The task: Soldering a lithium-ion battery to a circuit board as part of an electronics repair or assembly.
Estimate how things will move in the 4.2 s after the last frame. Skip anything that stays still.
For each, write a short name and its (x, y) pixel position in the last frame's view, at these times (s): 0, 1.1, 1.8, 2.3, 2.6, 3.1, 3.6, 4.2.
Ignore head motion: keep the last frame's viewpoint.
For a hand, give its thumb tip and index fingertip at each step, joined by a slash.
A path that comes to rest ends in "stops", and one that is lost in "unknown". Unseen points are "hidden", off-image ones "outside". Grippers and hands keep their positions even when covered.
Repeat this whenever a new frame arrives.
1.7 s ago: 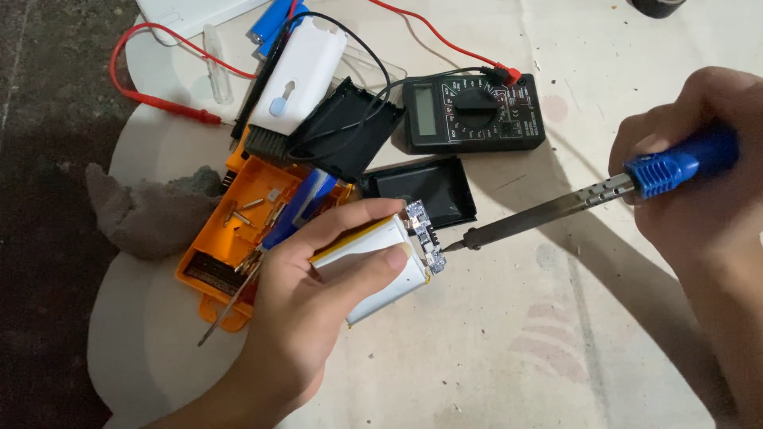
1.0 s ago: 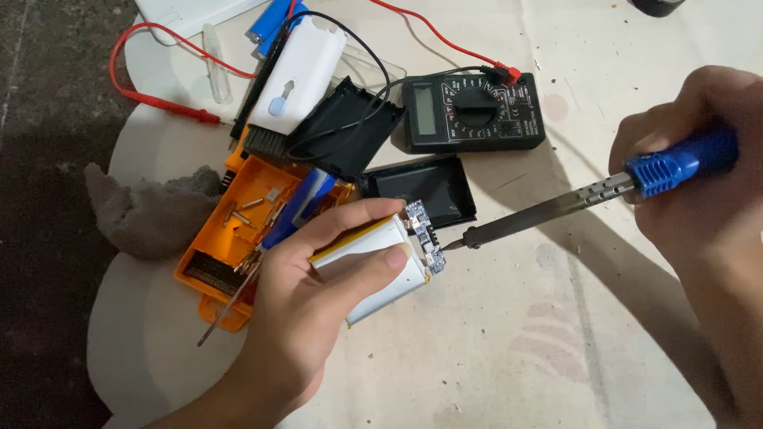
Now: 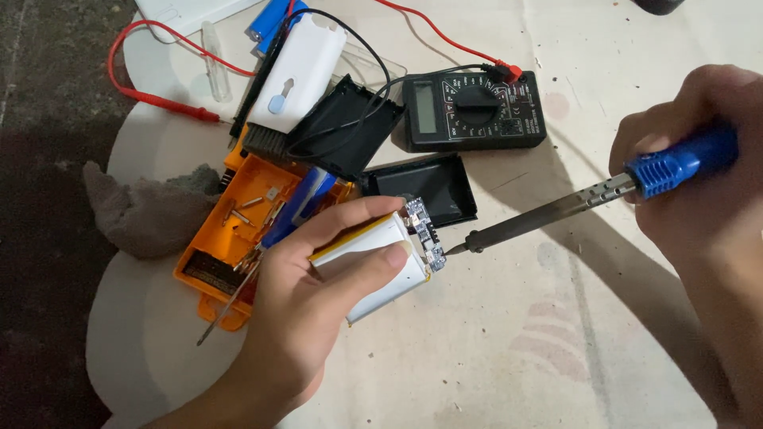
right hand: (628, 111)/(672, 157) (627, 139)/(673, 160) (625, 143)/(675, 160) (636, 133)/(676, 159) (626, 136)/(666, 163) (626, 131)/(664, 159) (629, 149)/(664, 157) (637, 159)/(659, 156)

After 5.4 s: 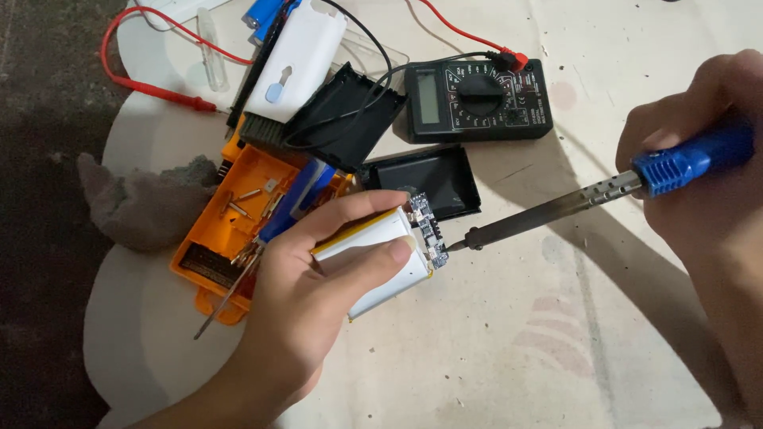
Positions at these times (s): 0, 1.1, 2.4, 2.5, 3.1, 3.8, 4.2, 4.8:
blue-handled soldering iron: (609, 188) (600, 190) (597, 190) (598, 189) (607, 182) (632, 134) (635, 134) (652, 131)
silver lithium battery with attached circuit board: (378, 259) (379, 259) (379, 259) (379, 258) (379, 258) (430, 288) (424, 287) (417, 286)
left hand: (404, 244)/(404, 200) (404, 244)/(404, 200) (404, 245)/(404, 203) (405, 245)/(405, 201) (405, 245)/(405, 201) (458, 330)/(465, 336) (465, 339)/(474, 314) (457, 314)/(441, 243)
right hand: (638, 143)/(679, 141) (640, 131)/(668, 143) (636, 145)/(667, 146) (628, 130)/(667, 140) (643, 142)/(673, 134) (752, 65)/(709, 90) (755, 63)/(713, 91) (747, 82)/(719, 89)

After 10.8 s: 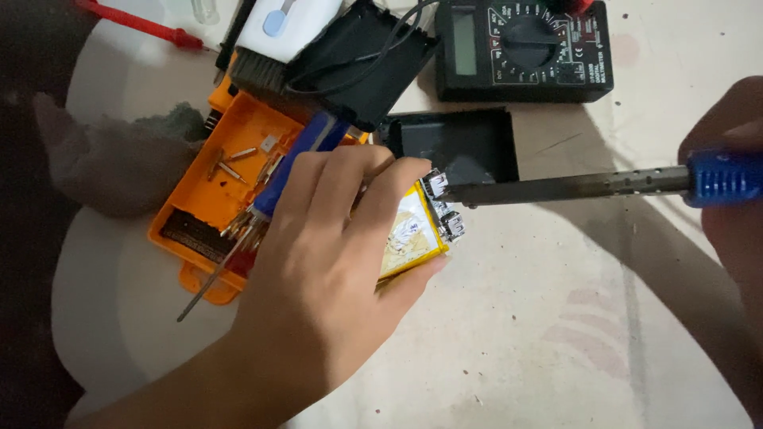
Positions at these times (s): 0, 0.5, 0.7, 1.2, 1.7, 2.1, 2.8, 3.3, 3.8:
blue-handled soldering iron: (638, 182) (618, 187) (621, 186) (627, 181) (621, 188) (631, 189) (639, 187) (631, 190) (630, 186)
right hand: (752, 164)/(720, 138) (732, 209)/(744, 148) (739, 154)/(754, 139) (740, 114)/(733, 151) (729, 122)/(724, 150) (713, 174)/(729, 150) (716, 173)/(737, 145) (697, 160)/(727, 153) (740, 174)/(762, 149)

